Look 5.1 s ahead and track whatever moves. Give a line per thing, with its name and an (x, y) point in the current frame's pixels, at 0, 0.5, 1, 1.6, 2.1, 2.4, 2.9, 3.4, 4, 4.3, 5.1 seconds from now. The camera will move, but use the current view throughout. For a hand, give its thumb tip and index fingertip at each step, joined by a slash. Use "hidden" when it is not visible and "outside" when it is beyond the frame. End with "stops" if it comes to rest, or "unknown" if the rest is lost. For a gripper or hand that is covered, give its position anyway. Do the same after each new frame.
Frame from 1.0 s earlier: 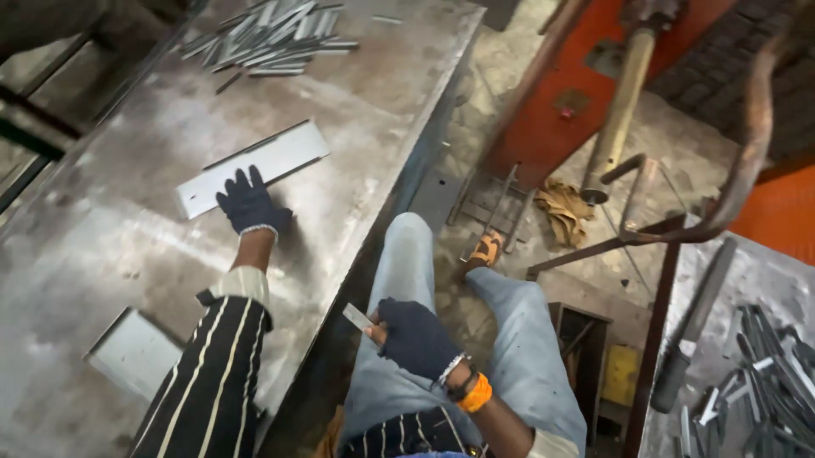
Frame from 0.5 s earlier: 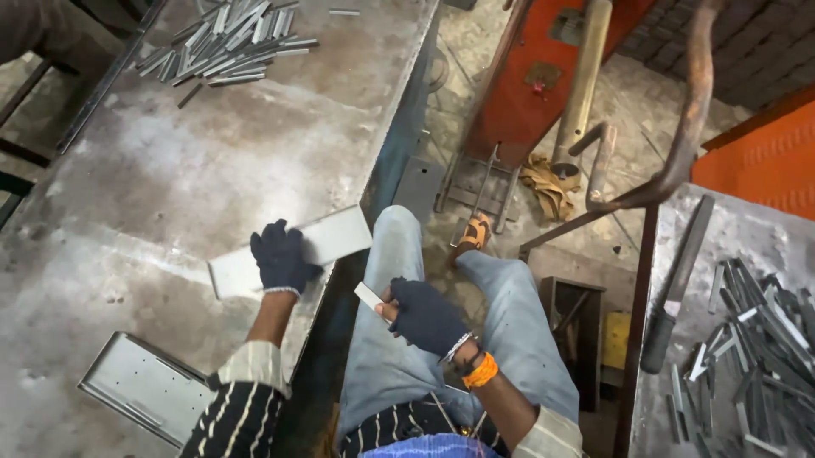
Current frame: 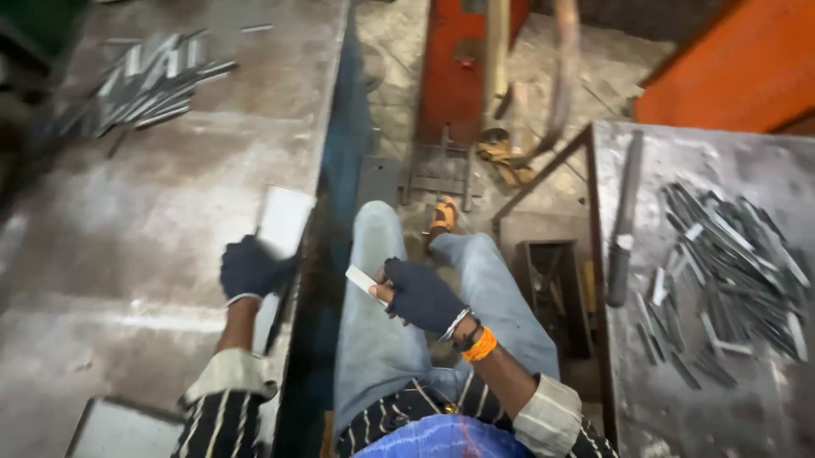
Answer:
long grey flanged metal plate: (276, 265) (403, 237) (529, 270) (519, 253) (506, 266) (501, 263) (497, 263) (499, 233) (499, 219) (505, 217) (511, 227)
small metal strip: (364, 282) (556, 253) (546, 258) (529, 265) (527, 252) (516, 254) (540, 235) (549, 199) (548, 182) (554, 172) (559, 174)
left hand: (299, 259)/(254, 246) (394, 211)/(392, 202) (524, 239)/(523, 236) (510, 253)/(514, 247) (501, 254)/(506, 247) (498, 255)/(502, 253) (486, 250)/(486, 242) (500, 233)/(491, 214) (501, 215)/(493, 196) (503, 209)/(497, 192) (512, 204)/(508, 186)
right hand: (371, 288)/(376, 290) (558, 267)/(559, 261) (660, 337)/(675, 339) (529, 271)/(542, 260) (536, 254)/(541, 252) (517, 264)/(523, 260) (534, 255)/(552, 263) (541, 221)/(551, 192) (540, 206)/(550, 200) (548, 201)/(558, 180) (555, 191)/(569, 208)

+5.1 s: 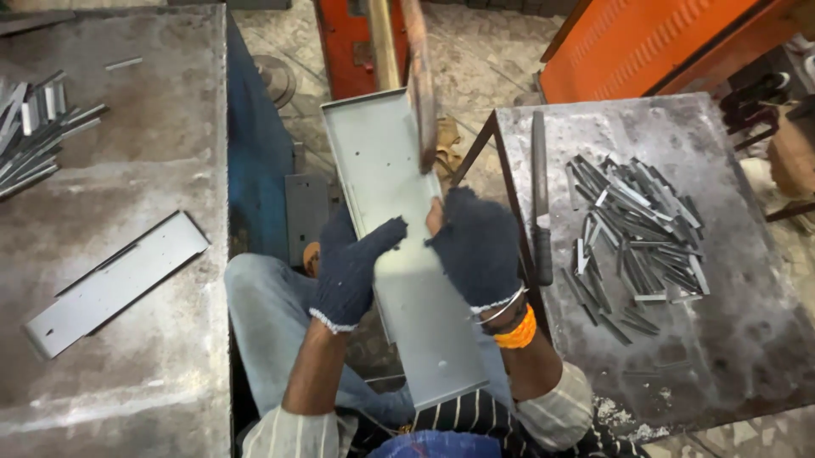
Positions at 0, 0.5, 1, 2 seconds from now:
long grey flanged metal plate: (402, 248) (397, 237) (387, 179) (346, 247)
small metal strip: (434, 186) (429, 176) (430, 164) (375, 199)
left hand: (396, 226)/(391, 207) (393, 211)/(392, 198) (379, 147)/(379, 134) (330, 239)/(327, 219)
right hand: (435, 204)/(452, 217) (428, 199)/(443, 208) (427, 199)/(440, 194) (369, 231)/(400, 243)

